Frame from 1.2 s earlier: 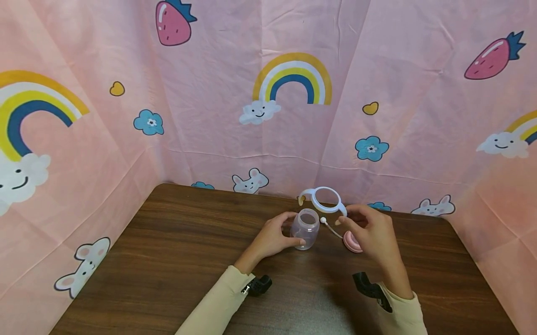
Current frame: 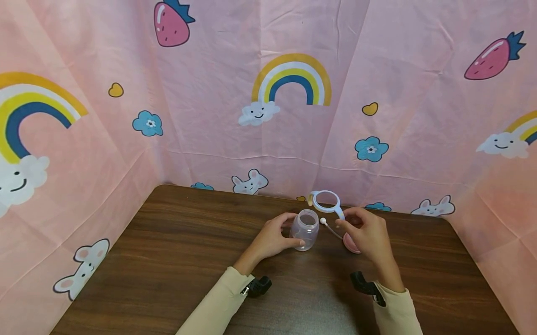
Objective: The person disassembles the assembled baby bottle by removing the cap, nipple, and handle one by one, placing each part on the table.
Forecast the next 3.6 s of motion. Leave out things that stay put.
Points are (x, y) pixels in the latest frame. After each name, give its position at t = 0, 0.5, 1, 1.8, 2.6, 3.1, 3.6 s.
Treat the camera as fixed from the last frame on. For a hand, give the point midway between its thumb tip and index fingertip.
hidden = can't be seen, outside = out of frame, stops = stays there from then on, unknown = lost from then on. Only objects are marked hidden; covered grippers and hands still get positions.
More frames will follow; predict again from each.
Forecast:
white bottle handle ring with yellow grips: (326, 201) (319, 205) (317, 208) (315, 210) (315, 210) (313, 212) (318, 210)
right hand: (330, 218) (322, 222) (319, 222) (317, 223) (316, 225) stops

